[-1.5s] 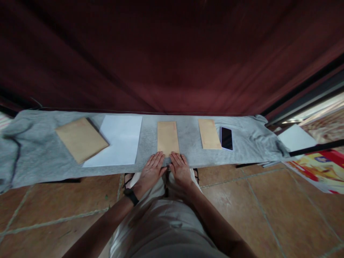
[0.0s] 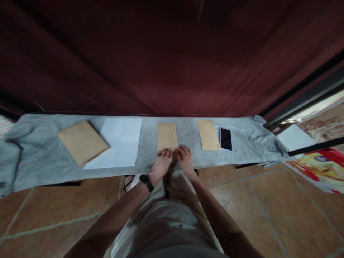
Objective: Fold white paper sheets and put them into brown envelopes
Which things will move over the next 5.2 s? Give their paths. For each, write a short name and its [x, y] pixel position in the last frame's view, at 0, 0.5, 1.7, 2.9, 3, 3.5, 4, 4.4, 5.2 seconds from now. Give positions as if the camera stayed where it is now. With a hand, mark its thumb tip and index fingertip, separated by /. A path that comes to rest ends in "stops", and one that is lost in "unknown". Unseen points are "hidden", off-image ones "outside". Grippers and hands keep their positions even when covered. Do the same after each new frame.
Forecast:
left hand: [169, 158]/[173, 153] [171, 155]/[173, 146] [164, 153]/[169, 160] [172, 138]/[175, 131] [172, 139]/[176, 132] [173, 145]/[177, 139] [172, 157]/[175, 148] [170, 164]/[172, 152] [167, 171]/[168, 156]
right hand: [180, 154]/[177, 149] [179, 148]/[175, 146] [173, 164]/[168, 155] [172, 164]/[168, 156] stops

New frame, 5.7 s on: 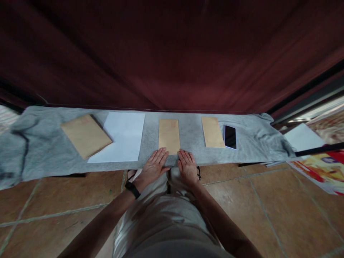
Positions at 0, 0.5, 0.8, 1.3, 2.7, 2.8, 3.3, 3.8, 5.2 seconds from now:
left hand: [169, 168]/[169, 153] [169, 168]/[168, 153] [168, 168]/[168, 153] [165, 167]/[164, 153] [163, 151]/[160, 147] [163, 151]/[161, 151] [168, 153]/[163, 154] stops
right hand: [179, 161]/[177, 152] [171, 163]/[169, 154] [172, 163]/[171, 154] [177, 163]/[177, 153] [171, 163]/[171, 154] [172, 163]/[171, 154] [169, 159]/[165, 151] [166, 152]/[164, 146] [168, 158]/[165, 149]

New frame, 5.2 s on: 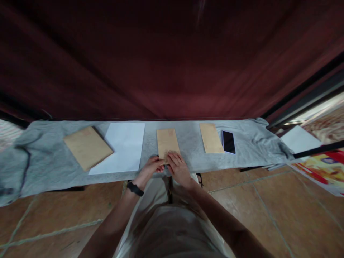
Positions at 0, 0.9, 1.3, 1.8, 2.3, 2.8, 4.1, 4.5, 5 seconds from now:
brown envelope: [168, 145] [176, 139] [176, 143] [177, 144] [187, 143] [207, 137] [211, 137] stops
left hand: [168, 160]/[164, 164] [180, 160]/[178, 157] [173, 162]/[171, 154] [171, 162]/[172, 154] [180, 161]/[183, 153] [202, 152]/[204, 146] [204, 150]/[207, 145] [206, 151]/[208, 148] [205, 152]/[208, 150]
right hand: [169, 166]/[166, 157] [185, 155]/[185, 157] [188, 157]/[188, 158] [186, 159]/[188, 160] [197, 158]/[199, 159] [219, 148]/[221, 151] [223, 154]/[221, 152] stops

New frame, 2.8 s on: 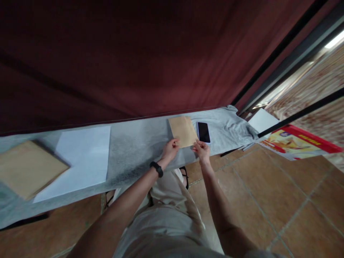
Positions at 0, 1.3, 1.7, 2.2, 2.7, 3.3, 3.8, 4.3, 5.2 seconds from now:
white paper sheet: [80, 161] [80, 161] [80, 161] [80, 161] [80, 161] [80, 161] [81, 160] [79, 158] [138, 149]
left hand: [178, 148]/[180, 141] [181, 146]/[184, 140] [182, 146]/[185, 143] [182, 147]/[185, 145] [181, 149]/[185, 144] [118, 167]/[107, 159] [98, 171]/[100, 172] [96, 166]/[98, 167] [158, 162]/[161, 159]
right hand: [194, 141]/[196, 143] [199, 145]/[198, 144] [199, 146]/[197, 144] [199, 146]/[198, 145] [200, 146]/[200, 144] [179, 155]/[176, 150] [169, 159]/[164, 154] [169, 159]/[164, 154] [169, 155]/[165, 154]

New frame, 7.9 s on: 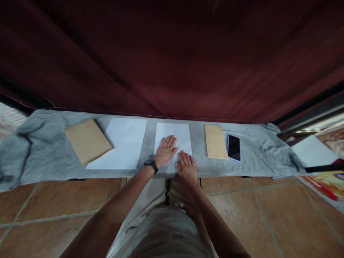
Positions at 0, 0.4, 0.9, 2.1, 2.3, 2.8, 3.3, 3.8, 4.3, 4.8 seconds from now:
left hand: [176, 149]/[176, 139] [170, 142]/[168, 133] [181, 141]/[180, 133] [169, 136]/[167, 129] [168, 142]/[166, 134] [168, 160]/[168, 149] [160, 161]/[157, 150] [166, 172]/[168, 161] [166, 169]/[167, 159] [169, 164]/[170, 154]
right hand: [179, 163]/[178, 154] [179, 163]/[178, 154] [178, 163]/[178, 154] [182, 135]/[184, 129] [184, 136]/[186, 129] [173, 158]/[174, 149] [189, 161]/[190, 152] [195, 161]/[195, 160] [194, 158]/[194, 154] [178, 162]/[179, 153]

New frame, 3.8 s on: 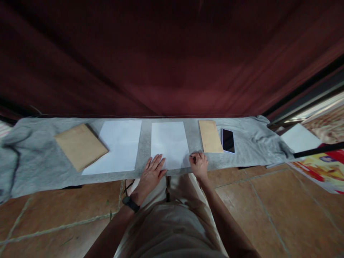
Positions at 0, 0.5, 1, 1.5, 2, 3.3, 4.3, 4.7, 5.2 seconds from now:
left hand: [165, 170]/[166, 160] [164, 168]/[164, 158] [167, 163]/[167, 153] [170, 162]/[170, 152] [171, 162]/[170, 152] [166, 141]/[166, 132] [157, 146]/[156, 139] [158, 169]/[157, 159] [157, 170]/[162, 163]
right hand: [192, 158]/[192, 157] [191, 154]/[191, 151] [175, 160]/[176, 151] [181, 159]/[183, 150] [171, 148]/[171, 141] [173, 149]/[174, 141] [173, 149]/[173, 141] [175, 150]/[175, 143] [181, 163]/[180, 155]

